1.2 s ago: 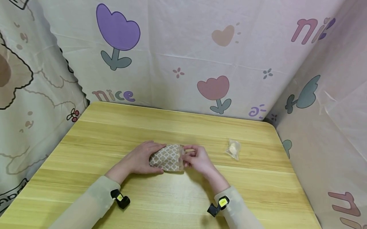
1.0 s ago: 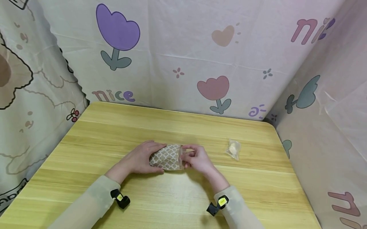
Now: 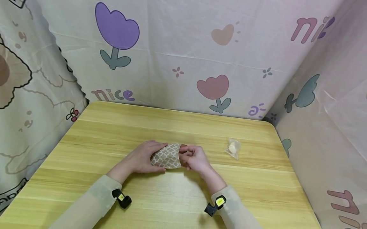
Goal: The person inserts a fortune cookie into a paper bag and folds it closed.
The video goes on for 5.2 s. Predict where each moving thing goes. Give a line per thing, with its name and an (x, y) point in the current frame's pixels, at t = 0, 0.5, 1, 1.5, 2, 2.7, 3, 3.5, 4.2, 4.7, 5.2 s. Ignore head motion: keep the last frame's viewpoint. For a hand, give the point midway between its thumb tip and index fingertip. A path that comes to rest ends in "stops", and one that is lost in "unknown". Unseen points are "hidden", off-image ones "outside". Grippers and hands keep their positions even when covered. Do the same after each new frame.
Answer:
wrapped fortune cookie: (233, 148) (233, 148) (233, 148) (233, 148) (233, 148) (233, 147) (232, 148) (232, 148) (227, 144) (215, 148) (202, 151)
right hand: (175, 156) (174, 156) (186, 154) (216, 145) (233, 142) (230, 147) (229, 148) (229, 149) (224, 146) (211, 151) (199, 153)

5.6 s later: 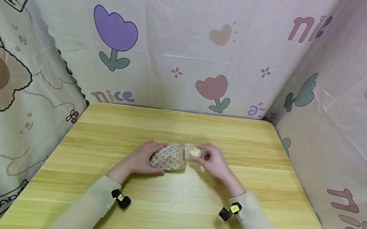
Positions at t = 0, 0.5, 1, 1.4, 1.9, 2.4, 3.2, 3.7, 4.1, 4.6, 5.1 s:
wrapped fortune cookie: (194, 153) (187, 155) (183, 156) (182, 155) (181, 155) (181, 154) (179, 154) (180, 158) hidden hidden hidden
right hand: (191, 155) (183, 158) (176, 157) (176, 157) (174, 158) (178, 155) (174, 157) (178, 159) (173, 158) (175, 154) (177, 151)

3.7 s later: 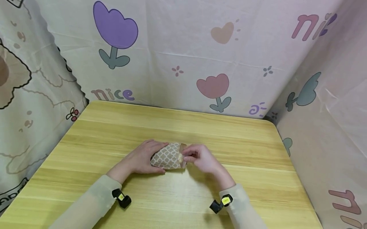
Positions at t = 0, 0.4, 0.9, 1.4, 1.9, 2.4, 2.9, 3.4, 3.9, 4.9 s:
right hand: (178, 158) (174, 157) (175, 153) (178, 151) (174, 154) (175, 157) (177, 156) (178, 154) (175, 160) (174, 158)

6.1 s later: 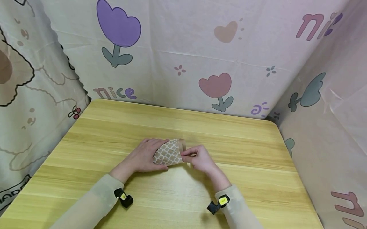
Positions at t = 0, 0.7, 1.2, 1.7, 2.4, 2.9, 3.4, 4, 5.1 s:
patterned brown paper bag: (169, 153) (170, 153) (170, 153) (170, 153) (171, 153) (171, 153) (171, 154) (172, 153) (175, 163)
right hand: (177, 159) (177, 152) (176, 152) (178, 152) (183, 154) (185, 152) (182, 151) (183, 149) (185, 147)

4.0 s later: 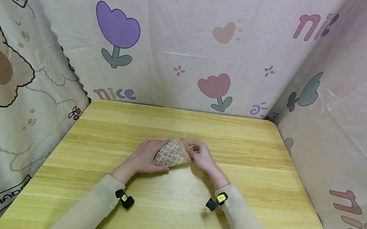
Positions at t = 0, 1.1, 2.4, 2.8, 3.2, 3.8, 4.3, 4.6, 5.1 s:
patterned brown paper bag: (171, 153) (174, 163) (183, 172) (184, 172) (184, 173) (186, 172) (188, 168) (188, 167) (186, 172)
left hand: (165, 156) (168, 156) (177, 156) (177, 156) (178, 155) (176, 154) (179, 152) (178, 154) (175, 153)
right hand: (182, 149) (184, 146) (182, 146) (189, 145) (191, 154) (197, 156) (197, 155) (198, 155) (200, 158)

